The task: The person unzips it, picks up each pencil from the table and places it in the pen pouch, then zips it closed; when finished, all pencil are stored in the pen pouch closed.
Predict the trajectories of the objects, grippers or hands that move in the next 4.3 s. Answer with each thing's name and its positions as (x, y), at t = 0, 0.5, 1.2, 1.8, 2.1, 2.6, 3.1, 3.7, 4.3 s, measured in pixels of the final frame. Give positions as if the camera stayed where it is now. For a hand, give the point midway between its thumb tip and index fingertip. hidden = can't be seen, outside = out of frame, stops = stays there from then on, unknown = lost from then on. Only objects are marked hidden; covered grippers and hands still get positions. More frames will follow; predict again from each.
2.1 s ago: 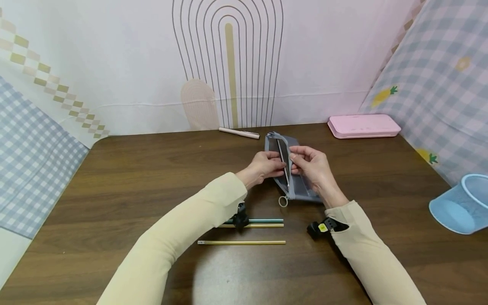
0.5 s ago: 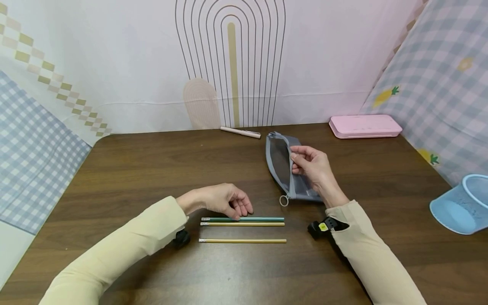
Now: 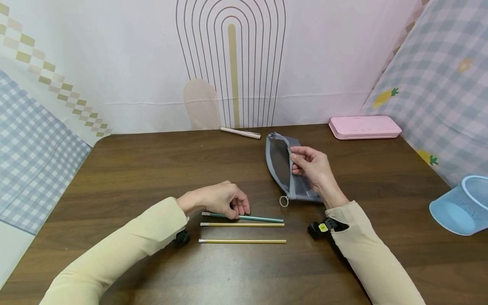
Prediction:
teal pencil: (242, 217) (240, 203) (270, 167) (283, 168) (283, 169) hidden hidden (289, 164) (288, 163)
left hand: (243, 215) (239, 203) (272, 162) (284, 161) (285, 161) (287, 166) (292, 173) stops

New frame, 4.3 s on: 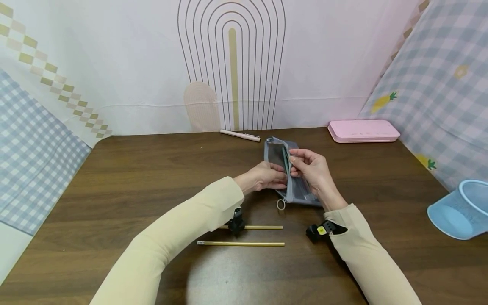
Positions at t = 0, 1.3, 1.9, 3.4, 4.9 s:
yellow pencil: (246, 227) (241, 225) (246, 184) (284, 168) (284, 169)
left hand: (288, 173) (240, 222) (250, 184) (287, 170) (242, 238)

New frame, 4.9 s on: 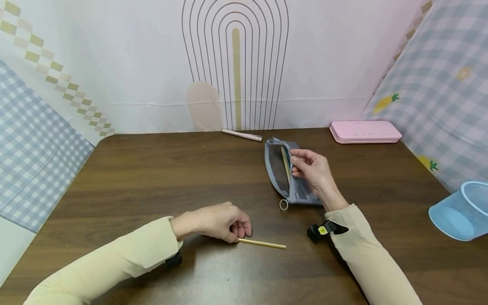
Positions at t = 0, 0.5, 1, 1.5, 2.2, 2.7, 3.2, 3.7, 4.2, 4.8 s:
gray mesh pen pouch: hidden (292, 172) (293, 172) (293, 172) (293, 173) (290, 175) (279, 179) (273, 181) (254, 173) (248, 171)
yellow pencil: (243, 241) (243, 200) (270, 171) (283, 172) (283, 171) (282, 175) hidden hidden hidden hidden
left hand: (244, 237) (246, 202) (273, 166) (285, 167) (285, 168) (257, 151) (249, 149) (245, 158) (222, 163) (215, 166)

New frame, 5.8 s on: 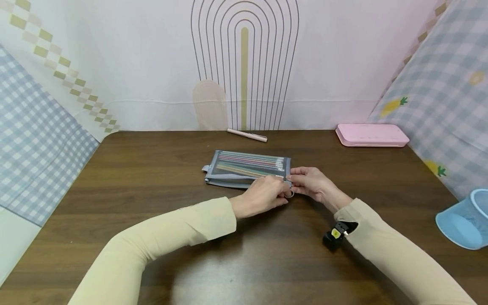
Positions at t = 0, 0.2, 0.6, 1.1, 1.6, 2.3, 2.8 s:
left hand: (290, 200) (290, 199) (290, 199) (290, 199) (291, 196) (283, 188) (278, 186)

